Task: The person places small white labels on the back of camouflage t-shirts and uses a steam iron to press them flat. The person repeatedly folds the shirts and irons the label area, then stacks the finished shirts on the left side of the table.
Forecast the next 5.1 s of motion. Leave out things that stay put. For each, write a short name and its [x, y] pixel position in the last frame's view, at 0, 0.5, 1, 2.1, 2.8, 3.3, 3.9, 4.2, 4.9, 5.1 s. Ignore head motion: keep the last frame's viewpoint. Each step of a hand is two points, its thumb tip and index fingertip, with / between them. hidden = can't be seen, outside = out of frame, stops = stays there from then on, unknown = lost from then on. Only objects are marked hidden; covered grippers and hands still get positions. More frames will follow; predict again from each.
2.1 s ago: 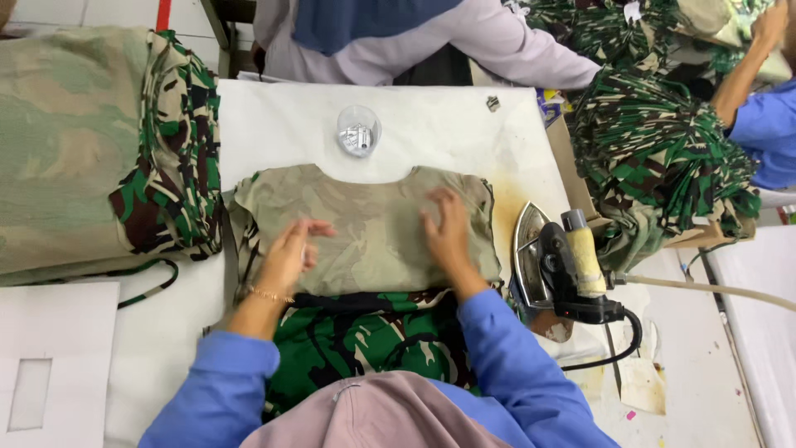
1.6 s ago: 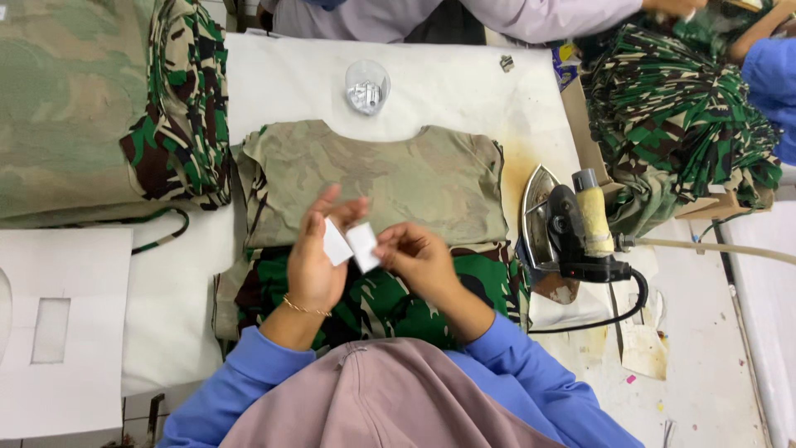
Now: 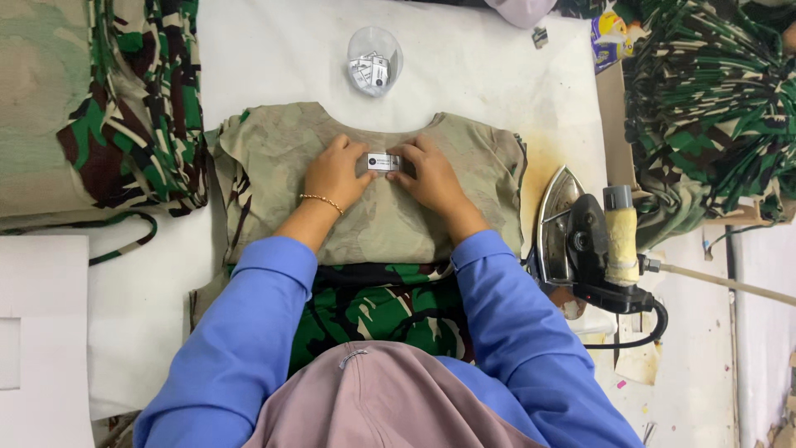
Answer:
steam iron: [593, 246] [593, 246] [588, 243] [424, 178] [580, 248] [595, 245] stops
left hand: [371, 176]/[367, 152] [370, 175]/[366, 154] [242, 238]/[241, 216] [245, 288]/[247, 275] [293, 346]/[297, 330] [299, 361]/[292, 362] [281, 390]/[291, 381] [258, 413]/[268, 401] [238, 395]/[263, 375] [301, 392]/[310, 381]
right hand: [389, 176]/[391, 153] [389, 177]/[391, 153] [605, 211]/[615, 215] [395, 130]/[429, 124] [600, 205]/[626, 209] [329, 391]/[326, 364] [373, 371]/[368, 347] [530, 363]/[528, 352] [537, 355]/[520, 340] [478, 365]/[476, 354]

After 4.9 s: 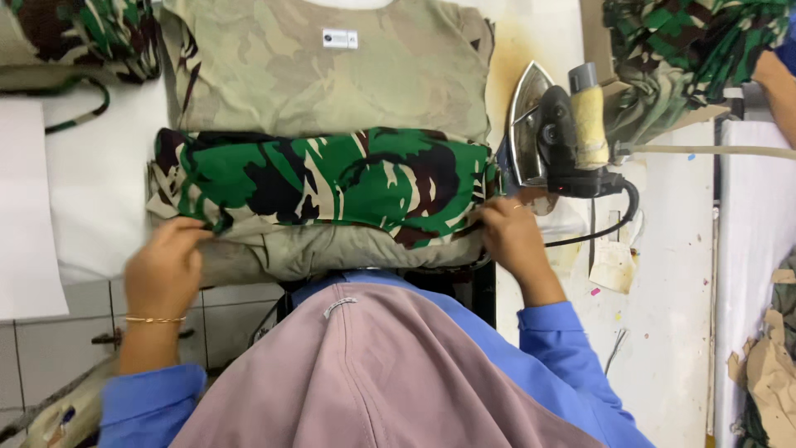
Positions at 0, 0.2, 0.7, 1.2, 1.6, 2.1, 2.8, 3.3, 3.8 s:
camouflage t-shirt panel: [336, 184] [331, 181] [334, 177] [336, 168] [336, 172] [333, 115] [338, 60] [324, 50] [334, 55]
left hand: [186, 251]/[212, 236] [250, 254]/[259, 243] [333, 215]/[332, 213] [310, 212]/[307, 210] [231, 203]/[237, 184] [185, 81]/[206, 66] outside [268, 50]/[258, 41] [290, 18]/outside
right hand: [489, 229]/[473, 215] [430, 238]/[427, 226] [394, 225]/[402, 224] [422, 213]/[420, 204] [400, 235]/[407, 198] [462, 116]/[459, 110] [431, 10]/[421, 7] [362, 71]/[358, 58] [392, 46]/[402, 3]

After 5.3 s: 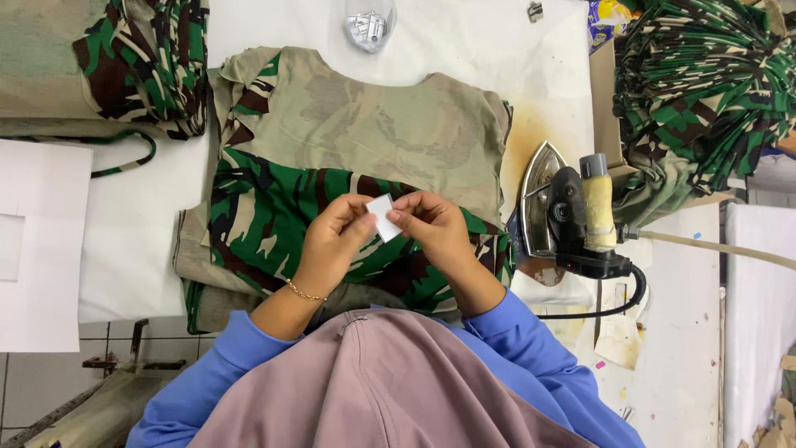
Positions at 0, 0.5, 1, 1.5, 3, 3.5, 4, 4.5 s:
steam iron: [572, 218] [572, 218] [572, 218] [572, 218] [572, 218] [544, 180] [379, 91] [485, 149]
small white label: [384, 217] [382, 196] [374, 108] stops
left hand: [374, 217]/[378, 205] [373, 198]/[369, 192] [363, 134]/[360, 117] [361, 119]/[358, 99] [336, 179]/[335, 162] [331, 232]/[324, 199] stops
right hand: [389, 214]/[393, 206] [387, 207]/[397, 168] [378, 105]/[380, 100] [381, 120]/[380, 99] [545, 149]/[563, 128] [547, 149]/[578, 145] [342, 39]/[379, 36] [469, 99]/[504, 104]

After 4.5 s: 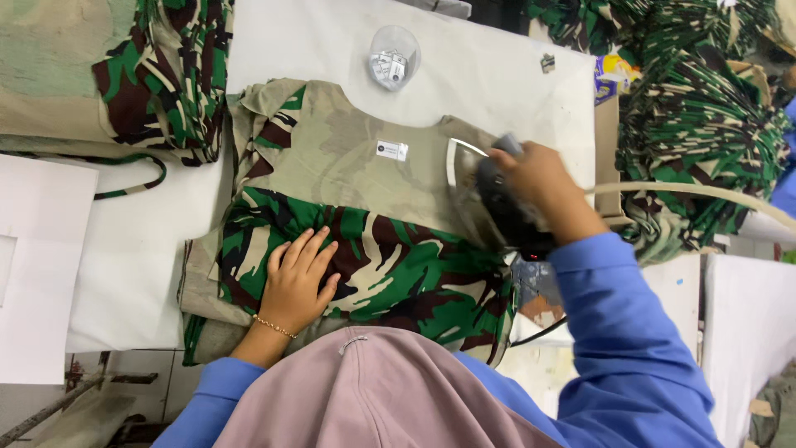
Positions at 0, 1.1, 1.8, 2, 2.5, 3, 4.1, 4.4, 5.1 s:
steam iron: [498, 199] [569, 266] stops
camouflage t-shirt panel: [371, 271] [363, 241] [388, 224] [391, 239] [379, 179] [374, 206] [362, 212] stops
left hand: [337, 273]/[336, 245] [329, 299]/[330, 295] [223, 210]/[234, 195] [236, 223]/[244, 205] [274, 71]/[282, 56] [285, 103]/[281, 89] [369, 209]/[361, 199] [353, 140]/[343, 103] [375, 167]/[369, 123]
right hand: [489, 152]/[519, 157] [416, 297]/[419, 293] [578, 260]/[572, 256] [607, 258]/[601, 252] [516, 150]/[517, 125] [473, 130]/[477, 124] [389, 219]/[393, 208] [389, 219]/[391, 207] [460, 116]/[475, 100]

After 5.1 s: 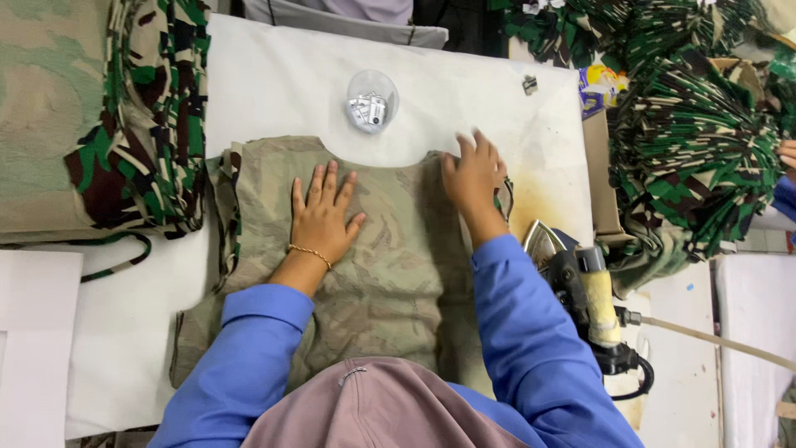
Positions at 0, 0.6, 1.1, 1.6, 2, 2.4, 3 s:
small white label: hidden hidden [376, 212] [398, 269] [414, 303] [429, 334] [442, 356]
left hand: [363, 217]/[353, 174] [362, 213]/[357, 178] [360, 215]/[365, 206] [377, 264]/[388, 263] [401, 303]/[408, 291] [417, 336]/[424, 316] [438, 373]/[445, 357]
right hand: [445, 156]/[459, 137] [380, 108]/[377, 105] [382, 212]/[383, 200] [404, 266]/[403, 257] [417, 298]/[415, 290] [441, 329]/[439, 336] [438, 375]/[443, 358]

